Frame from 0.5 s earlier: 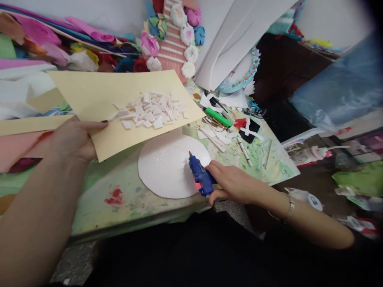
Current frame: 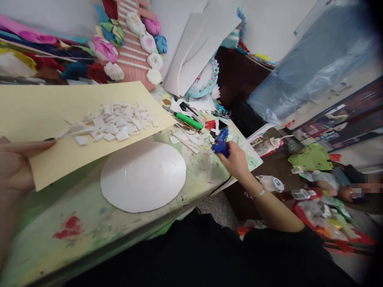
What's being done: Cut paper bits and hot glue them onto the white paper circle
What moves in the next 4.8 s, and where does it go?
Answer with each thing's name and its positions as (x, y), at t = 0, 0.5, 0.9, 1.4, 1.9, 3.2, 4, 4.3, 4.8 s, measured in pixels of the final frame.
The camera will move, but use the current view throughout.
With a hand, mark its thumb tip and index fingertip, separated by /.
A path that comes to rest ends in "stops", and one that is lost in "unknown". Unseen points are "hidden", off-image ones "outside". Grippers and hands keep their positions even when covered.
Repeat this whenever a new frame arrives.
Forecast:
blue hot glue gun: (221, 143) (245, 146) (243, 151) stops
pale yellow paper sheet: (86, 120) (93, 126) (107, 134) (97, 136) (94, 134) hidden (83, 130) (80, 127) (78, 126)
pile of white paper bits: (119, 125) (123, 131) (126, 139) (105, 145) (111, 151) (134, 165) (131, 166) (132, 166) (136, 168)
right hand: (217, 152)/(223, 149) (241, 148)/(248, 151) (151, 148)/(144, 125) (119, 154)/(112, 138) (136, 163)/(128, 156) (148, 153)/(139, 155) (143, 158)/(135, 156) (151, 170)/(141, 170) (156, 171)/(141, 175)

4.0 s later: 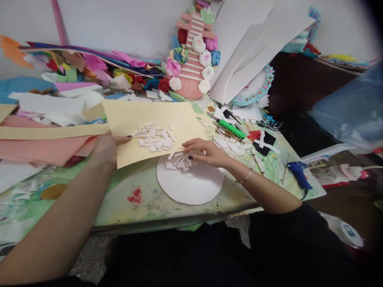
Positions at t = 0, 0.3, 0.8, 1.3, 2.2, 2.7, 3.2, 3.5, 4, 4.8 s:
pale yellow paper sheet: (153, 128) (151, 125) (150, 124) (149, 123) (154, 125) (173, 132) (173, 132) (168, 128) (162, 124) (160, 125)
pile of white paper bits: (179, 162) (180, 162) (183, 164) (180, 164) (182, 165) (187, 171) (188, 170) (188, 167) (192, 169) (193, 168)
left hand: (133, 140)/(131, 126) (133, 140)/(129, 127) (132, 139)/(130, 129) (130, 138)/(129, 128) (133, 139)/(132, 127) (155, 144)/(153, 133) (154, 144)/(150, 133) (150, 141)/(145, 130) (147, 140)/(141, 129) (145, 140)/(139, 127)
right hand: (191, 156)/(185, 154) (196, 169)/(188, 167) (200, 171)/(187, 171) (187, 166)/(179, 162) (196, 165)/(188, 164) (169, 159)/(162, 141) (196, 166)/(194, 165) (203, 175)/(200, 174) (214, 164)/(203, 163) (211, 176)/(198, 164)

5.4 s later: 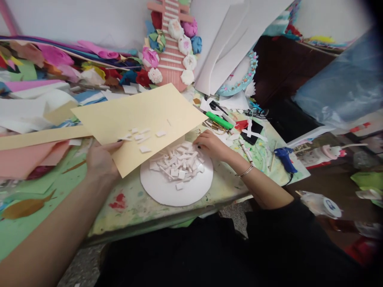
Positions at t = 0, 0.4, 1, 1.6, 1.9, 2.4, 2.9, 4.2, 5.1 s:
pale yellow paper sheet: (141, 123) (141, 125) (142, 126) (142, 123) (141, 122) (141, 123) (140, 122) (138, 123) (131, 126)
left hand: (127, 143)/(118, 126) (128, 143)/(121, 130) (129, 143)/(123, 130) (133, 146)/(125, 136) (132, 145)/(124, 135) (134, 146)/(125, 134) (132, 146)/(122, 135) (129, 149)/(113, 133) (126, 156)/(109, 143)
right hand: (200, 145)/(193, 147) (204, 149)/(201, 152) (209, 158)/(207, 160) (204, 163)/(195, 163) (198, 164)/(192, 165) (199, 167)/(189, 168) (201, 177)/(196, 181) (182, 160)/(176, 157) (199, 181)/(189, 185)

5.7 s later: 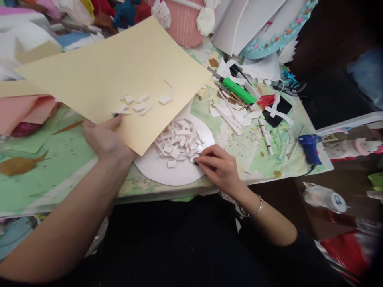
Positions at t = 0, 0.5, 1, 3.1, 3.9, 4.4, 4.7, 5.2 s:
pale yellow paper sheet: (124, 78) (125, 81) (126, 104) (88, 75) stops
pile of white paper bits: (179, 141) (179, 141) (179, 141) (171, 138) (177, 138) (173, 137) (171, 142) (163, 149)
left hand: (123, 122)/(103, 102) (116, 118)/(95, 100) (95, 125)/(82, 109) unknown
right hand: (201, 159)/(194, 161) (199, 141)/(191, 143) (110, 128)/(89, 122) (199, 150)/(192, 125) (175, 146)/(179, 120) (183, 149)/(179, 116) (186, 144)/(170, 131) (204, 141)/(189, 131)

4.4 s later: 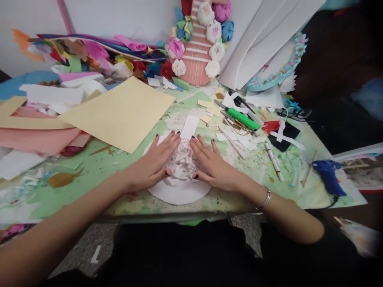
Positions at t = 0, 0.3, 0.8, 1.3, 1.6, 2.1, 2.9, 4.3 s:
pile of white paper bits: (181, 162) (180, 166) (193, 149) stops
white paper circle with tab: (180, 169) (180, 169) (180, 169) (180, 169) (180, 169) (180, 169) (181, 161) (194, 153)
left hand: (174, 173)/(185, 140) (174, 165)/(191, 139) (148, 148)/(151, 144) (151, 119)/(184, 136) (145, 141)/(162, 143) (158, 191)/(147, 186) (160, 192)/(167, 186) (177, 179)/(182, 170)
right hand: (190, 172)/(188, 142) (193, 167)/(180, 155) (209, 165)/(195, 157) (171, 157)/(154, 154) (175, 150)/(169, 153) (199, 191)/(191, 189) (198, 186)/(191, 181) (219, 170)/(213, 167)

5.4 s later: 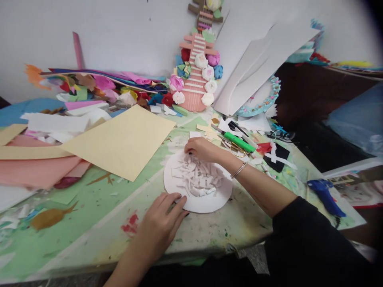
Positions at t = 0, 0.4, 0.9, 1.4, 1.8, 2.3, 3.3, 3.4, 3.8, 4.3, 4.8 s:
left hand: (183, 210)/(188, 200) (182, 208)/(186, 202) (179, 206)/(182, 200) (183, 209)/(186, 194) (183, 206)/(183, 188) (183, 206)/(186, 189) (185, 209)/(183, 190) (185, 209)/(183, 190) (183, 207)/(183, 189) (184, 208)/(184, 186) (187, 206)/(184, 178)
right hand: (191, 151)/(186, 156) (186, 154)/(182, 161) (179, 178)/(175, 189) (184, 177)/(182, 182) (226, 135)/(218, 134) unknown

